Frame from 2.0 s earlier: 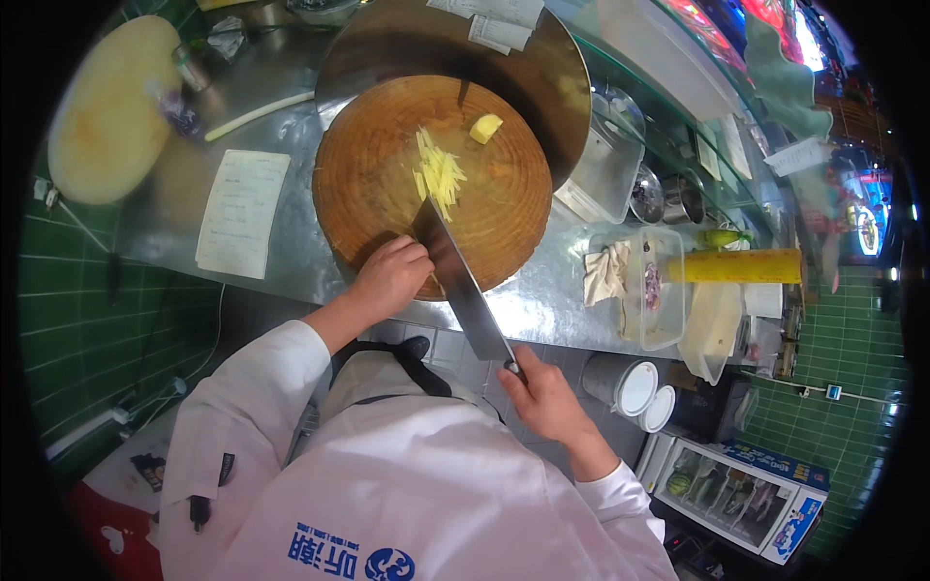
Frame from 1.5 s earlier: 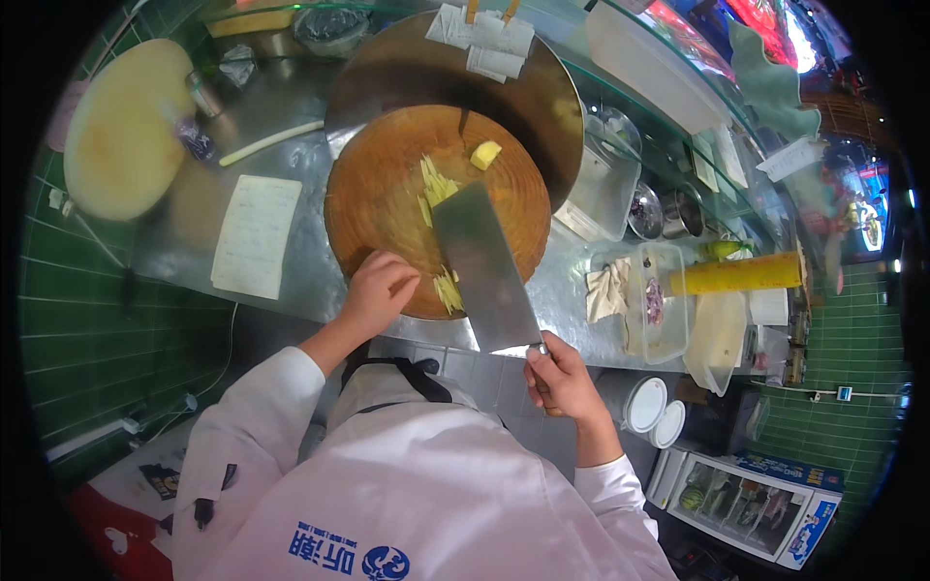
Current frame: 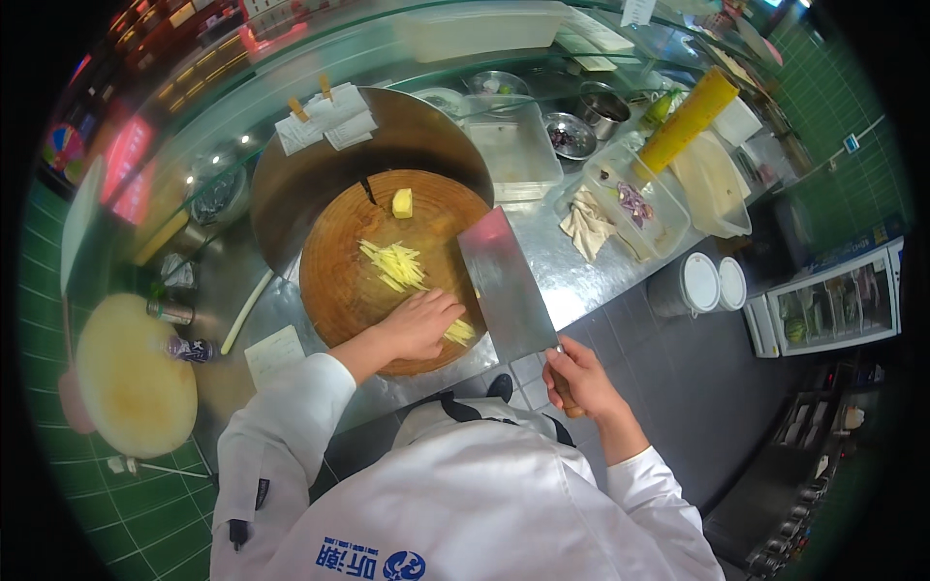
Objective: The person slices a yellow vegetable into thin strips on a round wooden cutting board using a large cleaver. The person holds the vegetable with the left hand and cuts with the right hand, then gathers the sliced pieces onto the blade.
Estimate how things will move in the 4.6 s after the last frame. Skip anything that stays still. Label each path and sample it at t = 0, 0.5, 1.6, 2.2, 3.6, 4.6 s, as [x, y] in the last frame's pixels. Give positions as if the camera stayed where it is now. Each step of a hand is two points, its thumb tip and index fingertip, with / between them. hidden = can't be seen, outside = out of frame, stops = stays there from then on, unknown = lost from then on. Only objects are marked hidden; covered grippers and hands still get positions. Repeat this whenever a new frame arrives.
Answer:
large steel cleaver: [507, 286] [515, 288] [529, 294] [517, 292] [541, 285] [497, 233]
chunk of peeled yellow ginger: [403, 203] [403, 203] [403, 203] [403, 203] [488, 256] [488, 321]
left hand: [439, 336]/[456, 313] [428, 323]/[432, 314] [462, 332]/[468, 326] [392, 274]/[395, 266] [496, 267]/[480, 166] [483, 324]/[483, 299]
right hand: [547, 351]/[536, 354] [549, 354]/[540, 358] [551, 364]/[547, 373] [541, 365]/[540, 375] [549, 311]/[551, 300] [573, 264]/[569, 258]

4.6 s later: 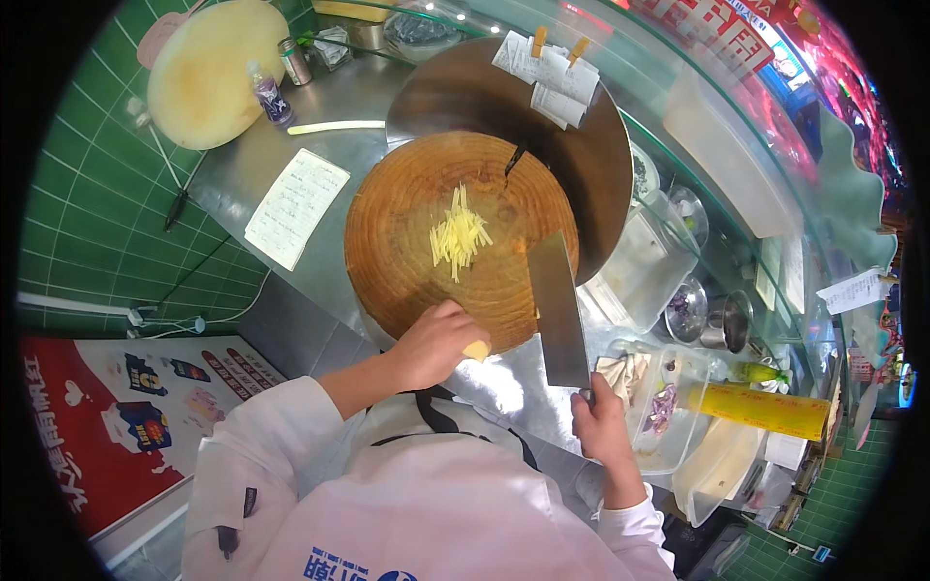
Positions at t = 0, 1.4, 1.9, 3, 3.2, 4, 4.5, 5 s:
large steel cleaver: [558, 311] [507, 330] [535, 338] [395, 251] [391, 244] [348, 255] stops
round wooden cutting board: [461, 243] [471, 262] [445, 281] stops
chunk of peeled yellow ginger: [475, 349] [468, 345] [468, 345] [412, 289] [397, 288] hidden hidden hidden
left hand: [463, 352]/[487, 339] [466, 160]/[475, 161] [413, 268]/[412, 233] [380, 241]/[391, 225] [377, 237]/[388, 225] [348, 228]/[379, 222] stops
right hand: [572, 401]/[576, 394] [477, 405]/[491, 382] [513, 416]/[519, 395] [347, 333]/[369, 324] [333, 324]/[360, 316] [283, 350]/[326, 332] [287, 356]/[328, 338] [283, 349]/[326, 334]

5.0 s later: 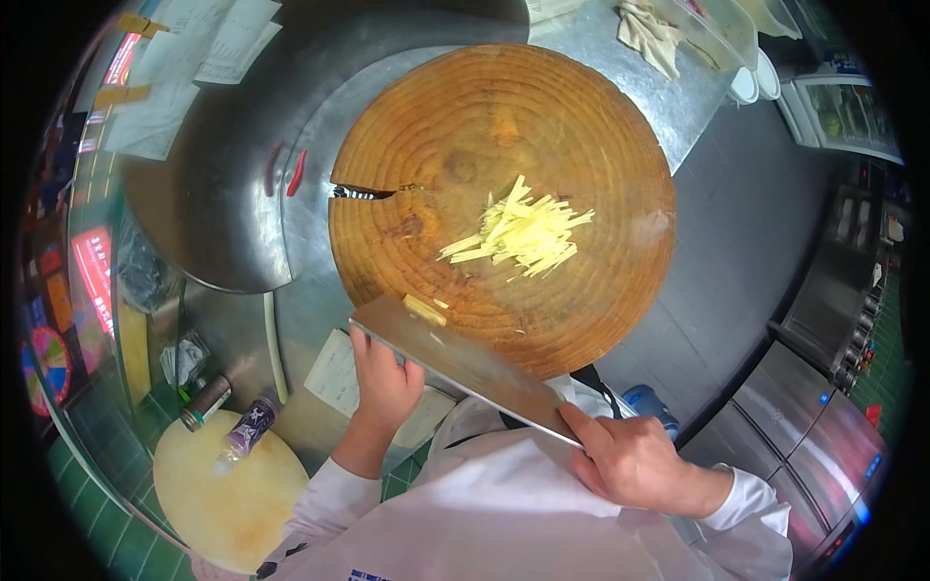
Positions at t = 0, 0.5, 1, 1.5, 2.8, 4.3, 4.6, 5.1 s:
large steel cleaver: [459, 366] [474, 373] [427, 325] [471, 374] [469, 374] [452, 362] [410, 323] [450, 369]
right hand: [578, 457]/[568, 405] [588, 467]/[580, 413] [546, 415]/[533, 367] [584, 470]/[576, 416] [579, 472]/[574, 417] [569, 455]/[562, 404] [532, 411]/[520, 363] [568, 465]/[560, 410]

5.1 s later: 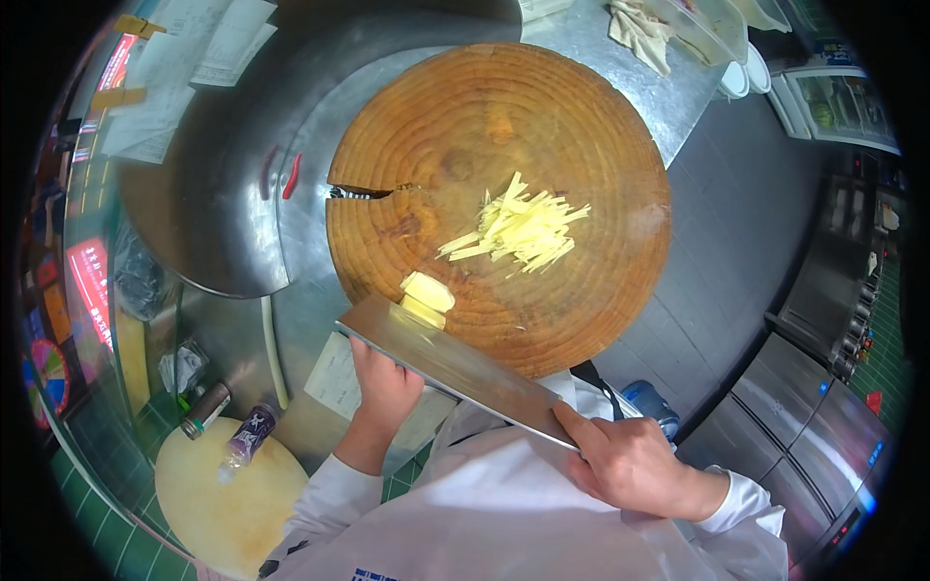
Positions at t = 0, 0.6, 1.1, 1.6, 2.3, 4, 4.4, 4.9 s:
large steel cleaver: [450, 367] [445, 355] [426, 348] [467, 370] [417, 336] [431, 356] [459, 369] [420, 335]
right hand: [572, 460]/[562, 405] [566, 440]/[556, 393] [556, 434]/[542, 383] [582, 461]/[576, 409] [542, 421]/[531, 372] [554, 447]/[545, 394] [577, 460]/[570, 407] [540, 418]/[531, 373]

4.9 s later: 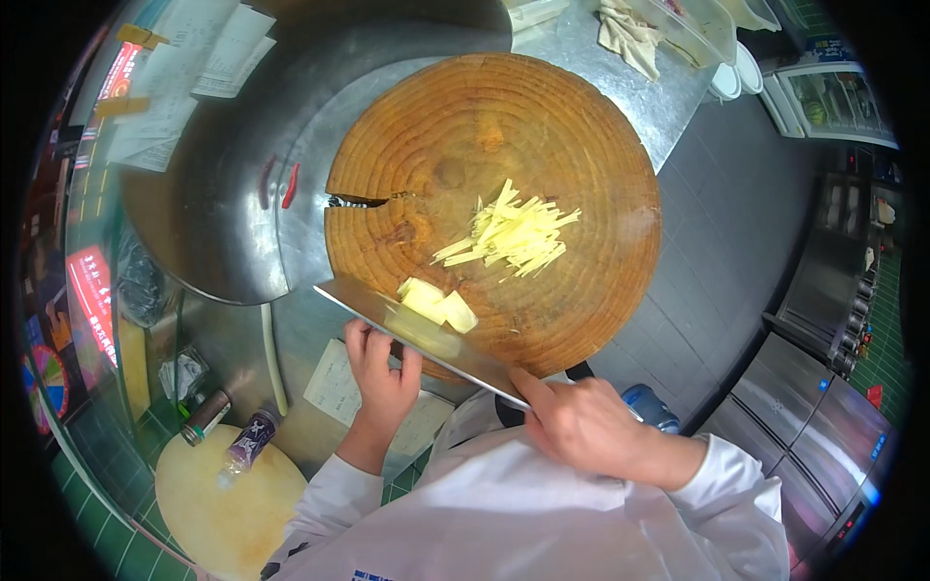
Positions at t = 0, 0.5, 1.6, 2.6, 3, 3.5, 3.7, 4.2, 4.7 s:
large steel cleaver: [417, 338] [424, 358] [393, 323] [436, 362] [392, 325] [428, 365] [453, 377] stops
right hand: [535, 420]/[526, 374] [547, 447]/[536, 394] [514, 400]/[504, 359] [558, 444]/[544, 398] [510, 398]/[501, 360] [550, 454]/[539, 400] [569, 463]/[559, 412] [573, 462]/[561, 410] [570, 456]/[558, 405]

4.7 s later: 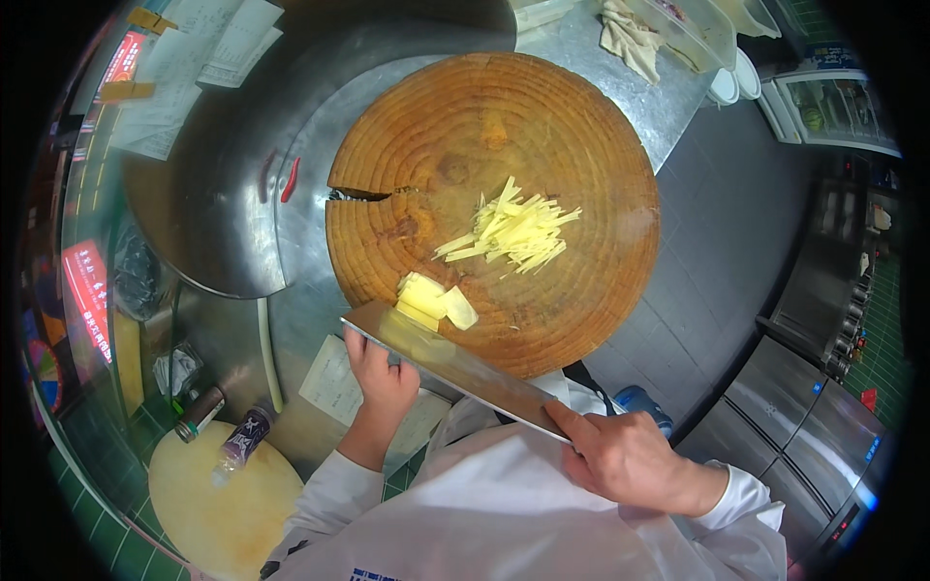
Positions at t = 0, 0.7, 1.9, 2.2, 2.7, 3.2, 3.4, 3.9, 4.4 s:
large steel cleaver: [449, 369] [393, 324] [411, 342] [392, 323] [445, 373] [432, 361] [411, 342] [394, 324] [424, 363]
right hand: [569, 453]/[557, 403] [512, 399]/[500, 357] [535, 423]/[521, 378] [507, 400]/[499, 354] [566, 458]/[555, 407] [554, 444]/[540, 397] [533, 423]/[521, 383] [509, 399]/[497, 358] [545, 449]/[533, 398]

